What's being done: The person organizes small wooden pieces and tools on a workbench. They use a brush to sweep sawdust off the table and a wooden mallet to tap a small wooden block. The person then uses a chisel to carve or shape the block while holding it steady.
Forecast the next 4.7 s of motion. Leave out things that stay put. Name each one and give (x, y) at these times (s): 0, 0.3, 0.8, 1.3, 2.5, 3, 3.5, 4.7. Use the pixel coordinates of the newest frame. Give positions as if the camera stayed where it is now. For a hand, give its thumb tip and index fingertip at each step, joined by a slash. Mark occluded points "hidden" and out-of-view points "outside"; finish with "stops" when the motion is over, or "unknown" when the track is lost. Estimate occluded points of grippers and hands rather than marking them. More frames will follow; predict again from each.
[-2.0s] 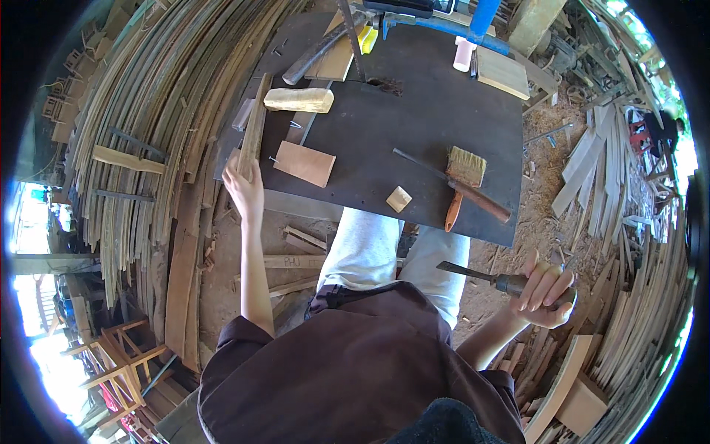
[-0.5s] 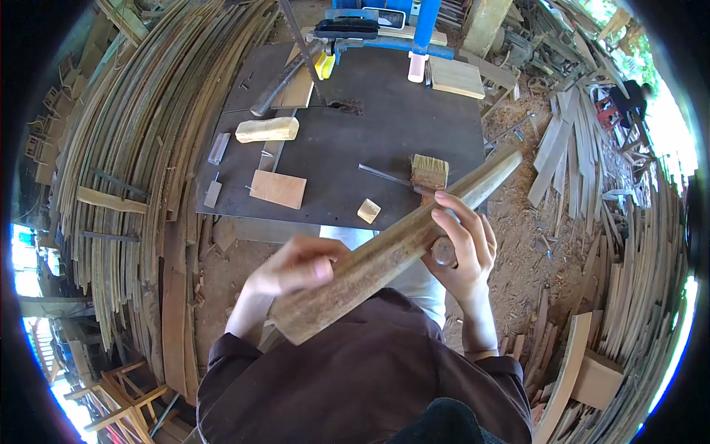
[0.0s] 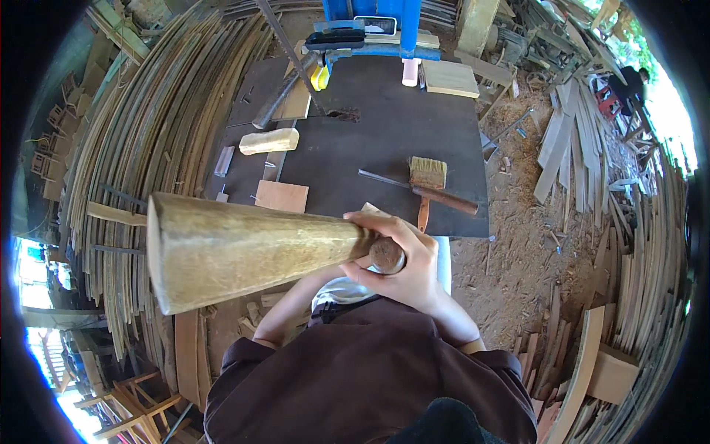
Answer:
long tapered wooden mallet: (266, 246) (220, 224) (220, 203) (279, 200) (364, 165) (364, 165) (345, 155) (343, 181)
chisel with thick wooden handle: (386, 256) (522, 281) (501, 228) (432, 191) (413, 191) (406, 182) (406, 183) (399, 188)
left hand: (387, 246)/(376, 226) (325, 237)/(315, 241) (290, 245)/(287, 254) (309, 256)/(307, 267) (368, 218)/(360, 217) (368, 219)/(358, 219) (344, 215)/(331, 217) (265, 244)/(256, 222)
right hand: (349, 259)/(360, 217) (531, 271)/(545, 264) (560, 218)/(536, 228) (399, 192)/(414, 188) (395, 176)/(398, 184) (391, 164)/(394, 173) (386, 166)/(389, 176) (376, 178)/(377, 179)

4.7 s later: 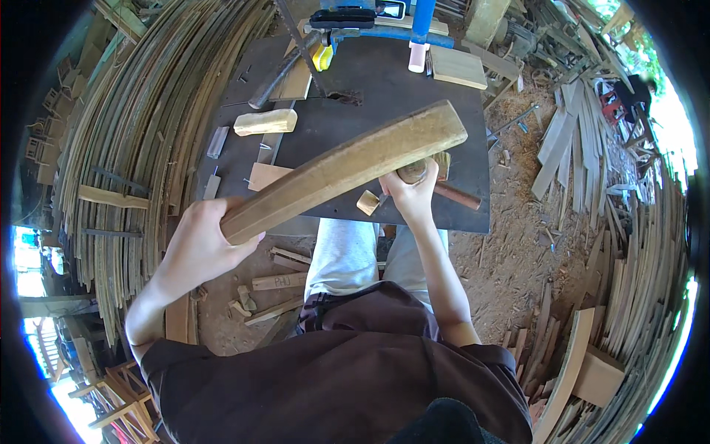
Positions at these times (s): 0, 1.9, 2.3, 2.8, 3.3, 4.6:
long tapered wooden mallet: (346, 169) (373, 151) (375, 152) (376, 154) (375, 154) (353, 178)
chisel with thick wooden handle: (404, 179) (417, 191) (422, 197) (422, 200) (414, 196) (396, 189)
left hand: (259, 234)/(249, 210) (364, 204)/(343, 209) (370, 201)/(354, 208) (373, 200)/(355, 209) (371, 200)/(359, 209) (255, 253)/(245, 224)
right hand: (380, 166)/(381, 167) (397, 174)/(400, 181) (406, 181)/(411, 188) (408, 185)/(412, 193) (395, 180)/(398, 184) (365, 166)/(372, 156)

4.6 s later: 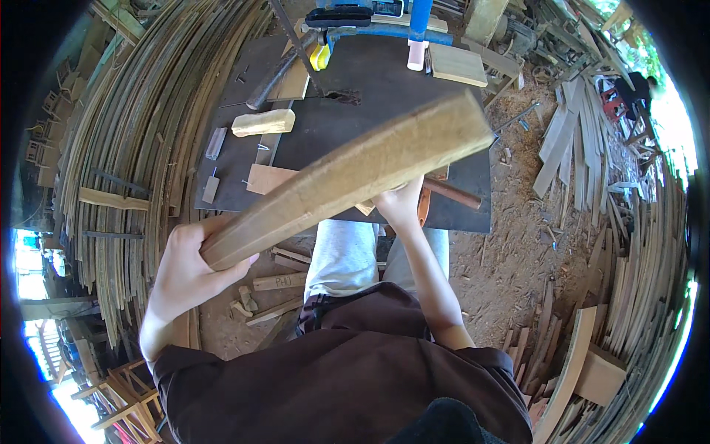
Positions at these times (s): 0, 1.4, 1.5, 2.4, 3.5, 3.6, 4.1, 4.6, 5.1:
long tapered wooden mallet: (349, 180) (331, 155) (340, 150) (356, 159) (362, 139) (364, 141) (353, 151) (347, 157) (347, 157)
chisel with thick wooden handle: (394, 191) (403, 190) (406, 195) (405, 198) (400, 198) (399, 198) (396, 189) (395, 177) (399, 178)
left hand: (251, 258)/(241, 228) (286, 250)/(267, 245) (312, 240)/(291, 242) (358, 206)/(338, 221) (354, 169)/(326, 181) (355, 172)/(327, 179) (353, 171)/(335, 157) (387, 199)/(373, 203) (387, 198)/(381, 187)
right hand: (362, 167)/(369, 157) (382, 176)/(386, 179) (386, 179)/(389, 182) (380, 182)/(385, 191) (371, 187)/(379, 194) (370, 185)/(379, 194) (368, 176)/(376, 186) (366, 169)/(374, 173) (361, 155)/(359, 170)

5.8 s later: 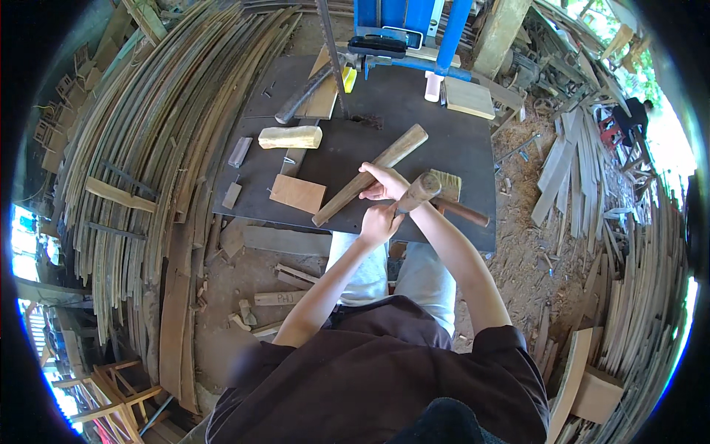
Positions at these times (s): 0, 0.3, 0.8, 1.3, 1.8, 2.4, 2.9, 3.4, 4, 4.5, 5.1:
long tapered wooden mallet: (371, 174) (398, 149) (477, 170) (548, 189) (500, 191) (455, 210) (479, 201) (477, 202) (463, 173) (456, 175) (461, 180)
right hand: (364, 166)/(361, 175) (404, 128)/(395, 137) (473, 199)/(473, 191) (495, 268)/(501, 250) (483, 269)/(494, 237) (472, 274)/(483, 252) (480, 272)/(489, 250) (467, 243)/(478, 229) (461, 193)/(476, 182) (441, 166)/(453, 151) (402, 175)/(397, 175)

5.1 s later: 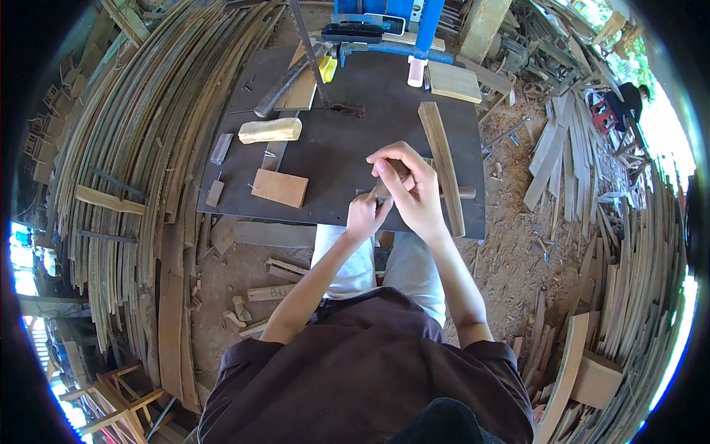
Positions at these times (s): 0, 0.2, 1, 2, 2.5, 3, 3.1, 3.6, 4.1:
long tapered wooden mallet: (444, 166) (444, 166) (444, 166) (443, 161) (461, 150) (447, 195) (477, 178) (446, 202) (464, 199)
left hand: (390, 201)/(381, 199) (389, 218)/(377, 197) (399, 202)/(391, 186) (389, 199)/(390, 194) (390, 198)/(390, 194) (387, 195)/(388, 199) stops
right hand: (379, 164)/(374, 164) (385, 168)/(381, 168) (377, 168)/(374, 167) (439, 213)/(453, 209) (460, 225)/(467, 232) (467, 319)/(471, 309) (477, 326)/(485, 321) (473, 331)/(478, 322) (485, 332)/(489, 321)

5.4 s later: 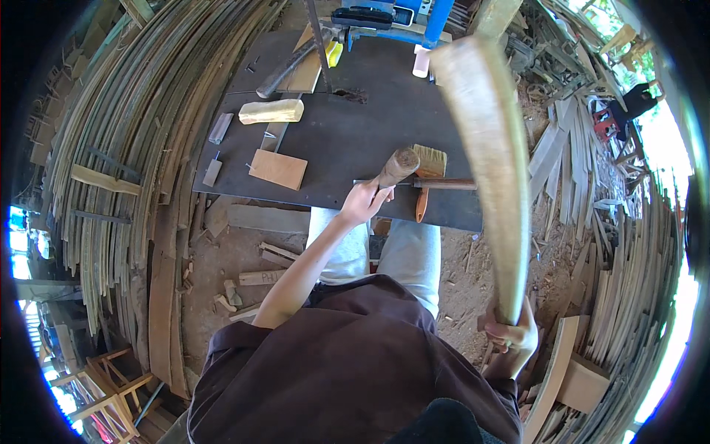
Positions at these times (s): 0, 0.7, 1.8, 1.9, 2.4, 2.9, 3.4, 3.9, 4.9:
long tapered wooden mallet: (496, 178) (440, 191) (495, 171) (502, 167) (452, 167) (433, 156) (436, 161) stops
chisel with thick wooden handle: (392, 173) (383, 174) (408, 188) (400, 184) (316, 136) (364, 207) (449, 272) (492, 267) (492, 267)
small wooden block: hidden hidden hidden hidden (362, 195) (362, 195) (362, 195) (368, 192) (235, 182)
left hand: (387, 187)/(387, 195) (387, 187)/(386, 194) (395, 196)/(386, 187) (392, 192)/(386, 187) (351, 156)/(357, 173) (347, 235)/(342, 243) (404, 253)/(404, 234) (357, 192)/(364, 189) (229, 181)/(229, 181)
right hand: (487, 332)/(491, 321) (473, 320)/(478, 312) (486, 319)/(488, 310) (487, 308)/(490, 302) (457, 232)/(462, 234) (433, 202)/(458, 191) (498, 266)/(484, 274) (489, 241)/(489, 245) (492, 234)/(490, 238)

